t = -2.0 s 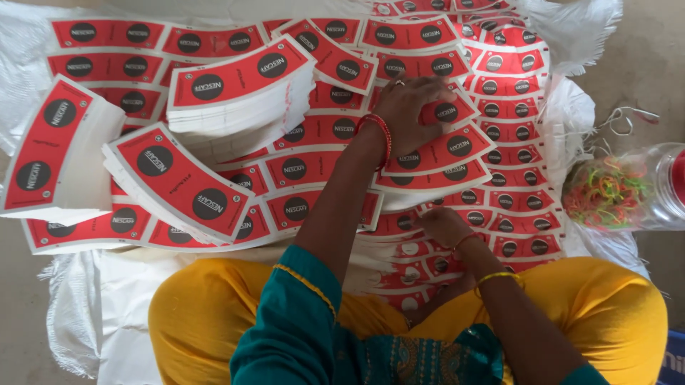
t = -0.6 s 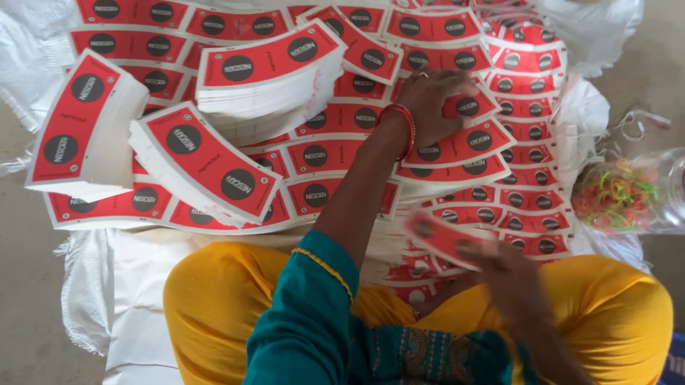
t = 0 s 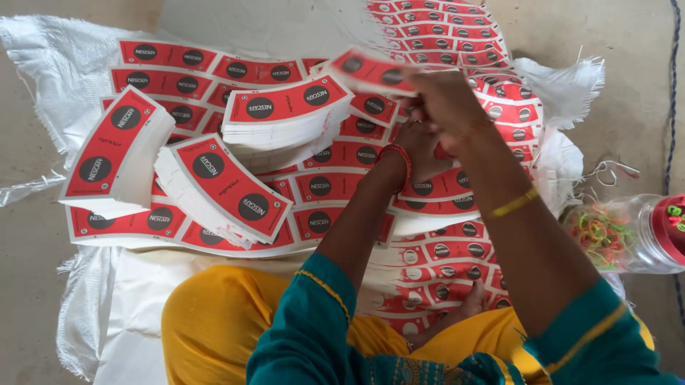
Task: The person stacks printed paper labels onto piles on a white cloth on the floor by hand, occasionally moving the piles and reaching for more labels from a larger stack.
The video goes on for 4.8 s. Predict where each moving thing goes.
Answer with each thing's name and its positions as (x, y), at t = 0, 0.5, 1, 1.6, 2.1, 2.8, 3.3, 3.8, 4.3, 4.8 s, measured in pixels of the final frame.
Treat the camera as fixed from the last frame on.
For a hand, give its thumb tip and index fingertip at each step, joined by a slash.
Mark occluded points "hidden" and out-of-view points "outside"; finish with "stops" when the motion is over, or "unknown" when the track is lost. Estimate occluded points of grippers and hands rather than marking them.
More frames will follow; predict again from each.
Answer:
bundle of red Nescafe labels: (372, 72) (357, 111) stops
bundle of red Nescafe labels: (441, 184) (441, 184) (441, 184) (441, 184) (441, 184) (441, 184) (441, 184) (441, 184) (432, 202) (434, 202)
left hand: (456, 165)/(454, 137) (451, 156)/(460, 139) (447, 171)/(459, 157) (438, 182)/(455, 165) (423, 171)/(433, 156) (457, 184)/(456, 159) (466, 184)/(465, 149) (474, 181)/(466, 138) (478, 170)/(467, 131) (480, 178)/(472, 133)
right hand: (413, 73)/(403, 85) (484, 167)/(487, 161) (478, 199)/(487, 199) (486, 201)/(487, 202) (491, 200)/(491, 203) (465, 230)/(485, 195) (464, 214)/(480, 207) (466, 201)/(485, 201) (476, 190)/(471, 199) (451, 198)/(469, 200)

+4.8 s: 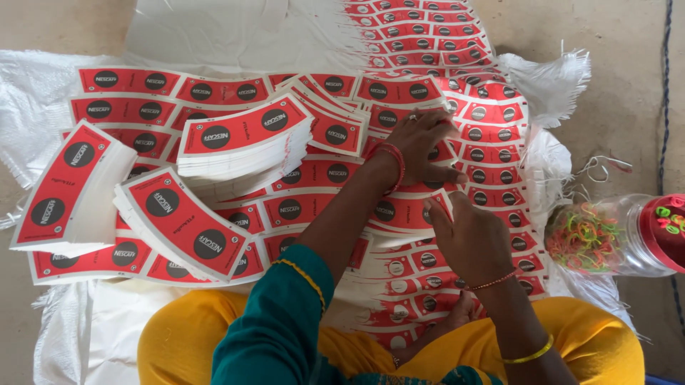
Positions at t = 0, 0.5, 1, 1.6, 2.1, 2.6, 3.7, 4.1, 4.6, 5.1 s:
bundle of red Nescafe labels: (408, 214) (411, 217) (413, 216) (478, 242) (353, 68) (318, 121) (318, 121) (318, 121) (318, 121) hidden
bundle of red Nescafe labels: hidden hidden hidden (411, 221) (411, 221) (411, 221) (407, 220) (485, 251) (340, 94) (317, 119)
left hand: (459, 182)/(451, 131) (458, 175)/(457, 140) (456, 172)/(459, 139) (456, 172)/(462, 137) (433, 152)/(432, 131) (451, 167)/(452, 138) (457, 195)/(453, 148) (461, 186)/(452, 156) (443, 176)/(441, 146) (461, 182)/(455, 151)
right hand: (427, 207)/(448, 206) (439, 214)/(449, 210) (445, 210)/(447, 219) (518, 254)/(516, 241) (409, 83)/(389, 97) (462, 196)/(472, 190) (421, 213)/(444, 206) (514, 266)/(515, 258) (377, 101)/(360, 109) (456, 220)/(466, 205)

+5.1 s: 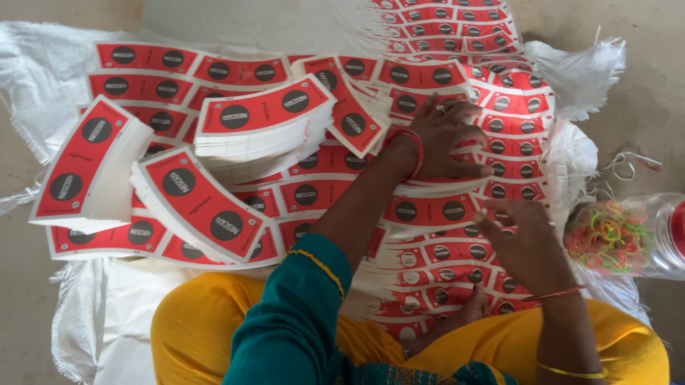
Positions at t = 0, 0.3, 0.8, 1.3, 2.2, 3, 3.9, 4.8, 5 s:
bundle of red Nescafe labels: (429, 212) (427, 211) (431, 215) (503, 235) (496, 198) (502, 198) hidden hidden hidden
bundle of red Nescafe labels: hidden hidden hidden hidden (428, 215) (424, 216) (496, 189) (505, 195) (505, 195)
right hand: (478, 215)/(488, 201) (480, 202)/(469, 205) (444, 218)/(465, 204) (568, 249)/(544, 251) (511, 216)/(512, 213) (452, 204)/(452, 211) (516, 194)/(514, 208) (438, 204)/(441, 210) (420, 231)/(440, 218)

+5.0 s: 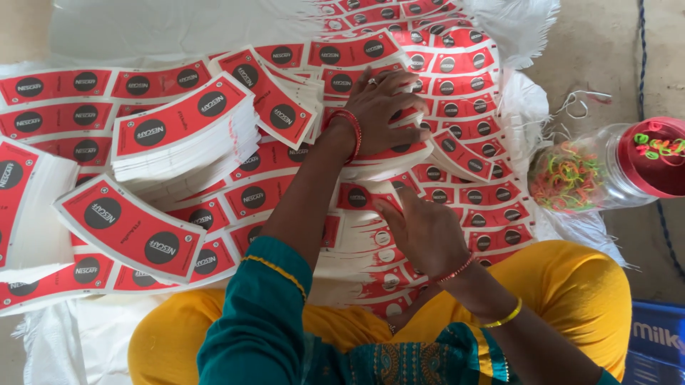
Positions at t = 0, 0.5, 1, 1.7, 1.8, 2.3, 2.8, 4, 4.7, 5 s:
bundle of red Nescafe labels: (378, 196) (534, 134) (462, 149) (467, 154) (467, 154) (467, 154) (467, 154) hidden hidden hidden
bundle of red Nescafe labels: hidden (375, 193) (375, 193) (376, 196) (376, 196) (385, 205) (492, 130) (470, 144) (470, 144) hidden
bundle of red Nescafe labels: hidden hidden hidden hidden hidden hidden (376, 196) (375, 199) (540, 140) (472, 140)
right hand: (379, 208)/(399, 191) (572, 143)/(561, 153) (473, 166)/(479, 179) (390, 190)/(396, 190) (378, 210)/(393, 201) (407, 214)/(422, 212) (523, 137)/(514, 146) (386, 198)/(392, 195) (573, 157)/(562, 167) (490, 155)/(494, 173)

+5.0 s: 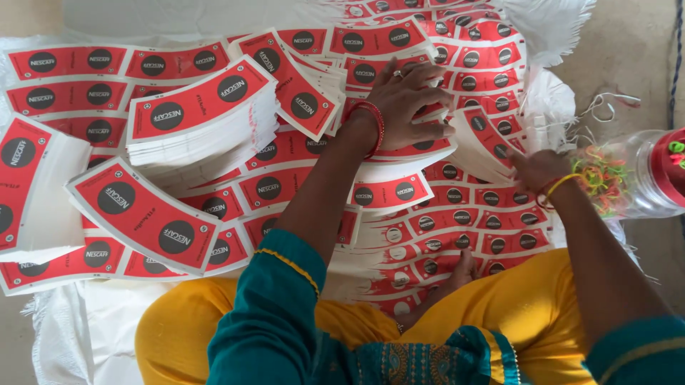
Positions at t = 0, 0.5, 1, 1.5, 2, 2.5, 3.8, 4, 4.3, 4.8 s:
bundle of red Nescafe labels: (384, 195) (385, 196) (392, 195) (469, 251) (492, 133) (489, 133) hidden hidden hidden hidden
bundle of red Nescafe labels: hidden hidden hidden (383, 197) (383, 197) (382, 195) (505, 121) (498, 124) (505, 115) (505, 115)
right hand: (507, 154)/(510, 173) (420, 190)/(425, 193) (391, 211)/(403, 201) (505, 253)/(496, 241) (508, 152)/(510, 165) (410, 197)/(426, 193) (526, 132)/(518, 145) (510, 154)/(516, 172) (415, 206)/(423, 190) (394, 188)/(399, 196)

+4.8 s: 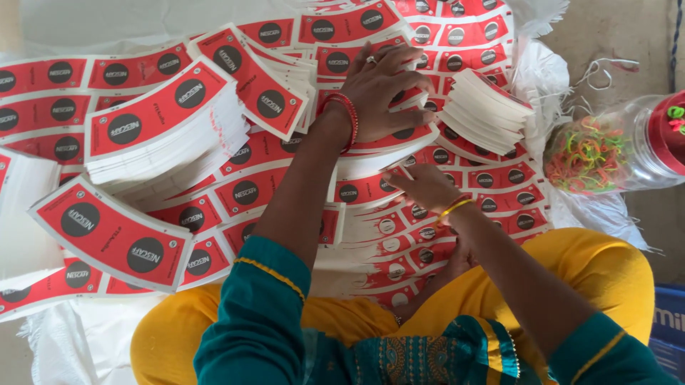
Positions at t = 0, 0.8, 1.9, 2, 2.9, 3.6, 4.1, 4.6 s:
bundle of red Nescafe labels: (368, 189) (452, 234) (518, 198) (518, 198) hidden hidden hidden hidden
bundle of red Nescafe labels: hidden (365, 192) (365, 192) (365, 191) (489, 190) (526, 201) stops
right hand: (385, 177)/(391, 185) (486, 231)/(484, 219) (396, 200)/(412, 174) (388, 197)/(408, 177) (539, 186)/(524, 193) (409, 200)/(417, 186) (385, 180)/(388, 188) (372, 187)/(388, 185)

